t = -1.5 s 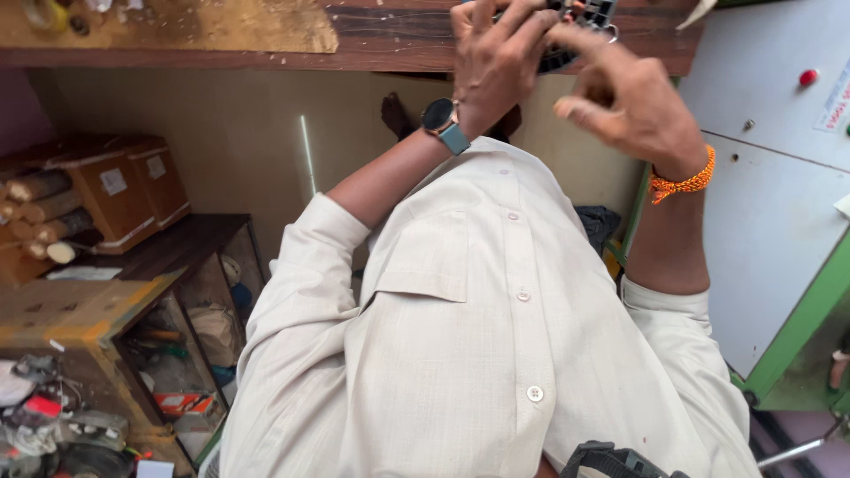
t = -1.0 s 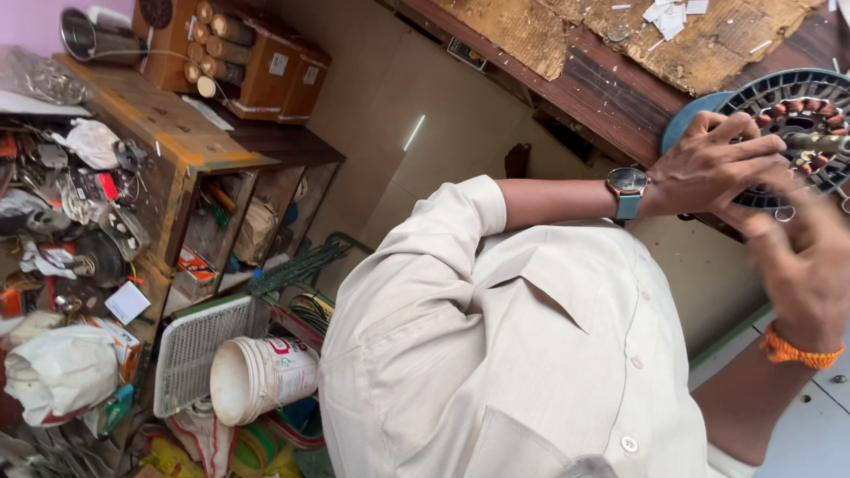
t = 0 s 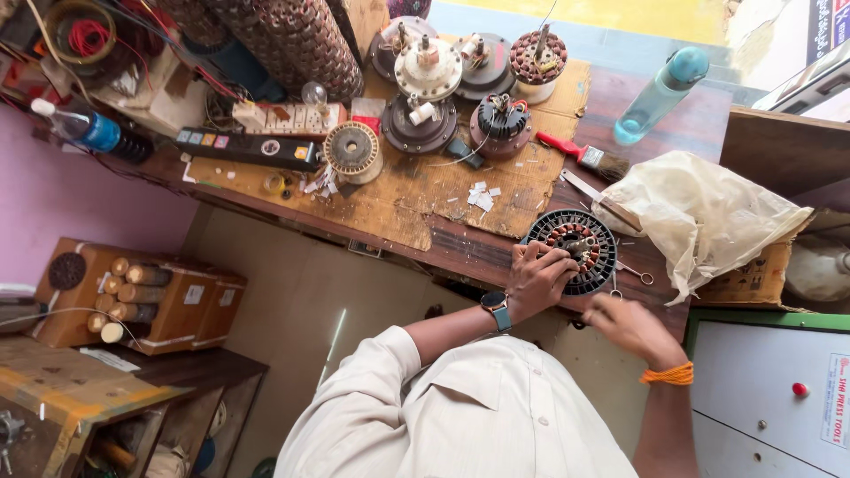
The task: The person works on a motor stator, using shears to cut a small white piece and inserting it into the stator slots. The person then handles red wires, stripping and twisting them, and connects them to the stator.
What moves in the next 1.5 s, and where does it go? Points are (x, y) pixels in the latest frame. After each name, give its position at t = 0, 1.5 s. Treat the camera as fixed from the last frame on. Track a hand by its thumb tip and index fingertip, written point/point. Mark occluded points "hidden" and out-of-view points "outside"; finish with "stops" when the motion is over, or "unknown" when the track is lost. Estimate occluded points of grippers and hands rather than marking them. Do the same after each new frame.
right hand: (584, 311)/(586, 301) (598, 286)/(605, 263)

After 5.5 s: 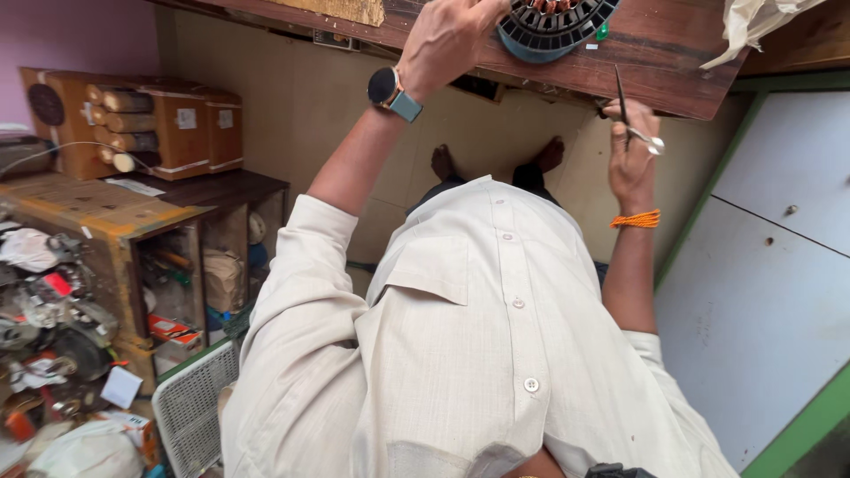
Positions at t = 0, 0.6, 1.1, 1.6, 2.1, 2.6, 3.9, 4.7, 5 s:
metal shears: (627, 122) (520, 97) (544, 61) (544, 53) (623, 47) (579, 75) (570, 70) (648, 58) (659, 48)
right hand: (611, 115)/(610, 103) (513, 106)/(511, 84) (536, 71)/(531, 66) (547, 66)/(544, 56) (583, 25)/(589, 18) (557, 65)/(564, 68) (569, 74)/(562, 71) (633, 63)/(633, 52) outside

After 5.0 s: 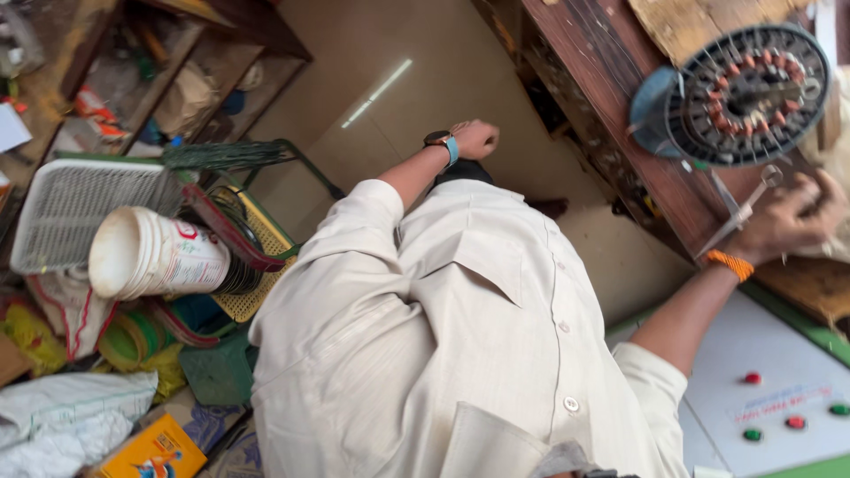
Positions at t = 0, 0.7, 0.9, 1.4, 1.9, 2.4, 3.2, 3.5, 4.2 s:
left hand: (501, 145)/(504, 144) (412, 33)/(416, 32) outside outside outside outside outside outside outside
right hand: (810, 183)/(821, 163) (592, 157)/(594, 150) (544, 105)/(547, 98) outside (475, 7)/(475, 0) outside outside outside outside

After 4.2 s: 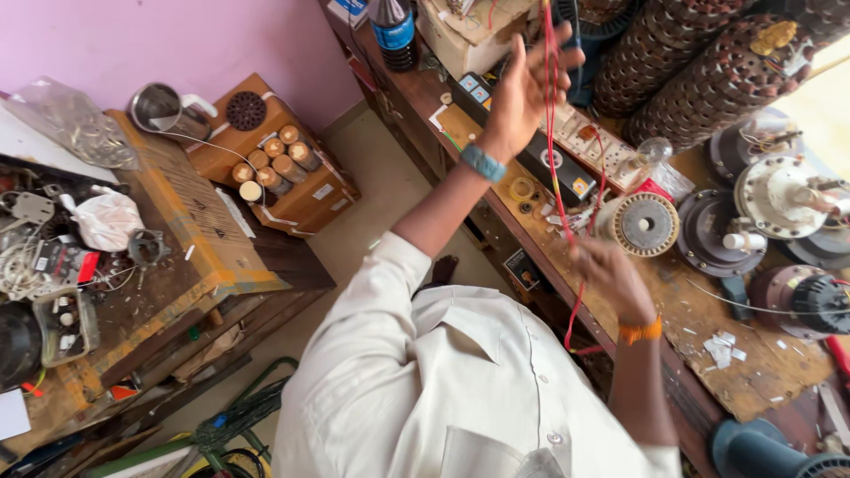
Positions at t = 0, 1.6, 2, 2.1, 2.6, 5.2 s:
red twisted wire leads: (568, 239) outside outside outside outside outside
right hand: (570, 252)/(567, 262) outside outside outside outside outside

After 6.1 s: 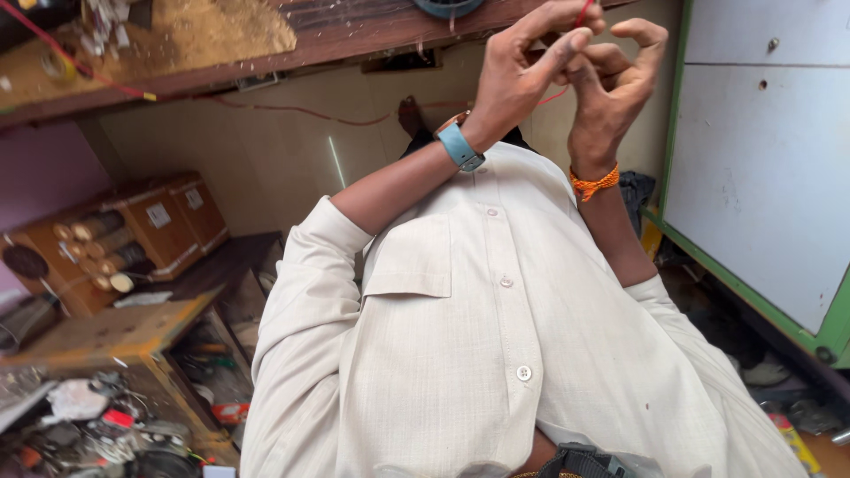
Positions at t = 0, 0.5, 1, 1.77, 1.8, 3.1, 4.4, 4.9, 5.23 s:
red twisted wire leads: (558, 90) (532, 92) (545, 77) (531, 52) (530, 51) (501, 83) (508, 96) (514, 93) (516, 98)
left hand: (573, 32)/(586, 15) (570, 54)/(579, 51) (447, 113)/(454, 104) (458, 88)/(466, 79) (456, 85)/(464, 76) (430, 74)/(437, 58) stops
right hand: (571, 57)/(608, 35) (576, 57)/(564, 59) outside outside outside (504, 42)/(498, 31) (517, 11)/(518, 5) (521, 8)/(521, 1) (529, 8)/(526, 7)

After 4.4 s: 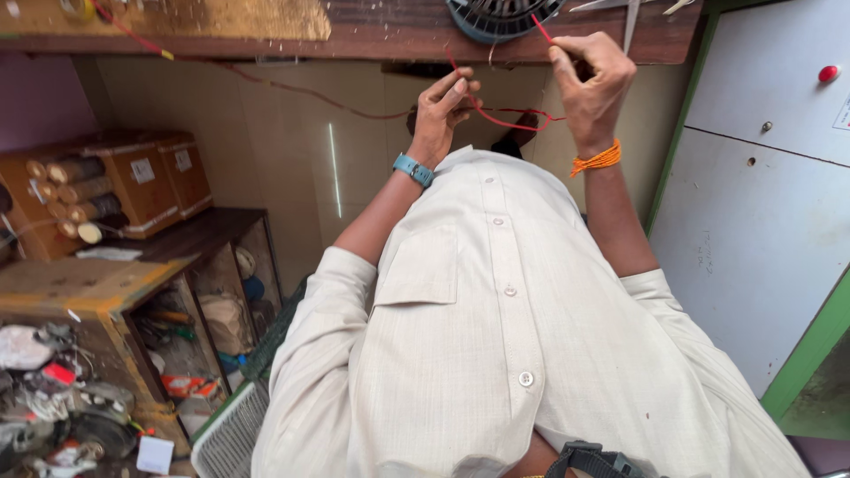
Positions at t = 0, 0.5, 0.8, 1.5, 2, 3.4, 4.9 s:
red twisted wire leads: (534, 119) (540, 118) (541, 123) (527, 113) (515, 120) (520, 118) (527, 84)
left hand: (463, 83)/(470, 71) (464, 81)/(472, 68) (464, 80)/(472, 67) (463, 82)/(472, 69) (463, 83)/(472, 71) (465, 79)/(474, 66) (507, 110)/(517, 99)
right hand: (562, 41)/(564, 36) (566, 39)/(566, 33) (572, 41)/(570, 39) (520, 66)/(528, 57) (513, 74)/(516, 69) (519, 80)/(517, 73) (545, 57)/outside

